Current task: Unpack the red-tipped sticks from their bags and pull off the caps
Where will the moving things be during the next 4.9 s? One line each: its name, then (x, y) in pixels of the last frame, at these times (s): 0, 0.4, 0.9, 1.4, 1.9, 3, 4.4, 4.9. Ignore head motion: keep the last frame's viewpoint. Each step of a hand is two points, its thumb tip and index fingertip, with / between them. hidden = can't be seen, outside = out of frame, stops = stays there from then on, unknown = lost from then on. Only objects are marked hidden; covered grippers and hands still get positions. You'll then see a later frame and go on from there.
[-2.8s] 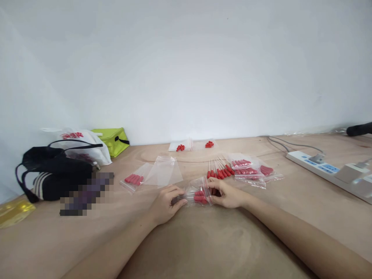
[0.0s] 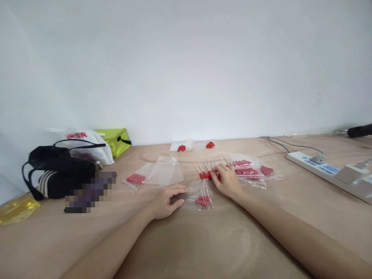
clear zip bag: (196, 196) (195, 195) (195, 195) (196, 198) (196, 198) (186, 206) (165, 171) (165, 171)
clear zip bag: (139, 177) (139, 177) (139, 177) (139, 177) (139, 177) (139, 177) (146, 170) (189, 185)
pair of red-tipped sticks: (200, 201) (200, 201) (204, 191) (229, 152) (214, 172) hidden hidden hidden
left hand: (183, 201)/(191, 194) (184, 201)/(190, 193) (185, 200)/(190, 192) (183, 203)/(190, 194) (184, 204)/(191, 193) (188, 194)/(185, 192) (143, 166)/(132, 157) (186, 185)/(183, 178)
right hand: (212, 173)/(212, 174) (206, 198)/(205, 194) (206, 198)/(202, 193) (235, 153)/(234, 150) (219, 172)/(210, 169) (207, 216)/(196, 208) (206, 203)/(199, 197) (204, 199)/(195, 189)

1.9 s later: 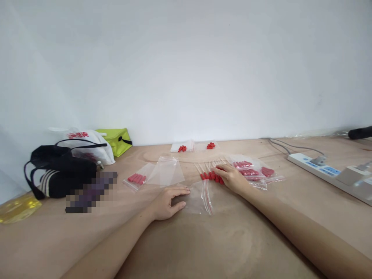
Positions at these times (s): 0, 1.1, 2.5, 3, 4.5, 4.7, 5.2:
clear zip bag: (197, 198) (188, 206) (166, 172) stops
clear zip bag: (139, 177) (139, 177) (147, 170) (190, 186) (188, 184) stops
left hand: (185, 204)/(192, 194) (189, 195)/(186, 193) (144, 166)/(134, 156) (187, 185)/(183, 178) (185, 195)/(185, 198) (185, 196)/(184, 198) (191, 195)/(193, 196)
right hand: (220, 173)/(211, 170) (208, 216)/(197, 209) (207, 204)/(199, 198) (205, 199)/(196, 190) (199, 197)/(196, 193) (198, 195)/(195, 198) (197, 194)/(193, 197)

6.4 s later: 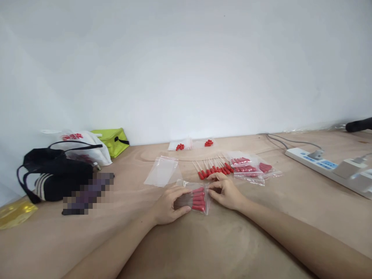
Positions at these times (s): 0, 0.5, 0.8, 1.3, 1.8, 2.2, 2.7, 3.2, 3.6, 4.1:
clear zip bag: (192, 198) (191, 194) (188, 193) (188, 192) (188, 192) (192, 189) (192, 191) (192, 191) (192, 191) (192, 195)
bunch of red-tipped sticks: (196, 205) (195, 199) (194, 195) (196, 192) (202, 189) (210, 181) (215, 159) (204, 168) (203, 170) hidden
red-tipped stick: hidden hidden hidden hidden hidden hidden hidden hidden (198, 168) (182, 152)
left hand: (189, 208)/(194, 194) (187, 203)/(189, 191) (187, 200)/(188, 190) (187, 201)/(189, 189) (186, 200)/(187, 192) (185, 200)/(190, 186) (186, 208)/(193, 195) (186, 210)/(194, 196) (185, 209)/(192, 191) (186, 210)/(190, 187)
right hand: (209, 192)/(206, 193) (205, 205)/(200, 192) (203, 199)/(197, 191) (202, 201)/(199, 194) (206, 197)/(205, 182) (210, 185)/(212, 180) (214, 162)/(213, 157) (202, 172)/(197, 168) (207, 171)/(204, 167) (203, 193)/(203, 191)

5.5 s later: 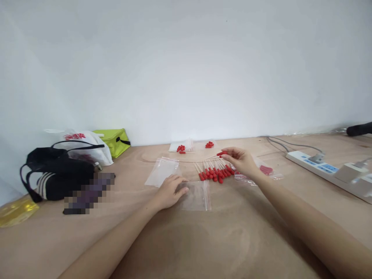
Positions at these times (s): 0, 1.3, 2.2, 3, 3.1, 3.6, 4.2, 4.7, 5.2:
clear zip bag: (194, 196) (160, 174) (156, 177) stops
clear zip bag of red-tipped sticks: (240, 161) (240, 161) (240, 161) (240, 161) (240, 161) (237, 162) (210, 178) (194, 201) (187, 211)
red-tipped stick: (219, 154) (178, 170) (193, 169) hidden hidden hidden hidden hidden hidden
red-tipped stick: (184, 153) (184, 153) (184, 153) (190, 152) (189, 176) (190, 174) hidden hidden hidden
left hand: (187, 189)/(189, 184) (177, 166)/(176, 166) (192, 167)/(191, 173) (190, 158)/(188, 157) (190, 167)/(189, 165) (190, 174)/(192, 172) (181, 174)/(182, 172) (190, 207)/(194, 193) (194, 194)/(204, 194)
right hand: (222, 156)/(222, 152) (203, 181)/(199, 178) (219, 185)/(213, 183) (224, 171)/(221, 170) (231, 164)/(231, 161) (235, 167)/(233, 167) (227, 160)/(228, 168) (199, 193)/(202, 187) (194, 200)/(200, 184)

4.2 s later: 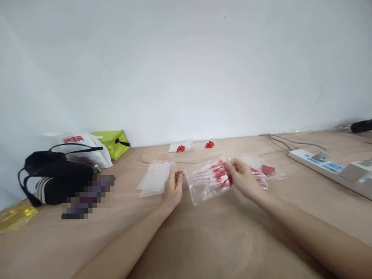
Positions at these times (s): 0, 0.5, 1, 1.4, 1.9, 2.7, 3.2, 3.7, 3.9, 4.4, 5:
clear zip bag of red-tipped sticks: (209, 181) (193, 205) (186, 215) (184, 215) (185, 215) (185, 215) (185, 215) (185, 215) (185, 216) (185, 216) (188, 214)
left hand: (181, 175)/(182, 173) (190, 210)/(194, 195) (194, 196)/(204, 196) (196, 195)/(201, 200) (196, 195)/(202, 199) (197, 196)/(202, 198) (197, 196)/(201, 198) (196, 196)/(200, 198) (196, 196)/(200, 199) (198, 196)/(204, 198) (196, 191)/(200, 198)
right hand: (227, 161)/(229, 169) (199, 195)/(202, 189) (194, 202)/(200, 185) (198, 200)/(200, 182) (200, 203)/(200, 183) (202, 204)/(200, 184) (202, 205)/(200, 187) (202, 207)/(201, 210) (204, 209)/(204, 212) (205, 209)/(206, 212) (208, 202)/(206, 204)

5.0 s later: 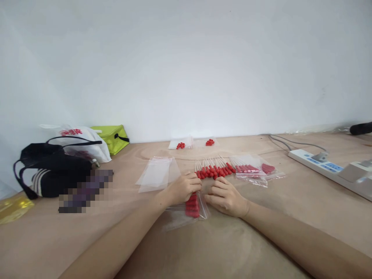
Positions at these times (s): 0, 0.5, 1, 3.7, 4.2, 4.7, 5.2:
clear zip bag of red-tipped sticks: (188, 208) (189, 209) (190, 208) (189, 210) (198, 200) stops
left hand: (196, 187)/(199, 194) (195, 186)/(200, 193) (198, 187)/(201, 190) (202, 189)/(199, 195) (187, 209)/(194, 192) (191, 201)/(197, 190) (191, 201)/(196, 191)
right hand: (208, 199)/(205, 201) (208, 197)/(208, 201) (209, 194)/(210, 198) (208, 197)/(211, 202) (214, 195)/(208, 198) (209, 208)/(210, 192) (210, 207)/(211, 195)

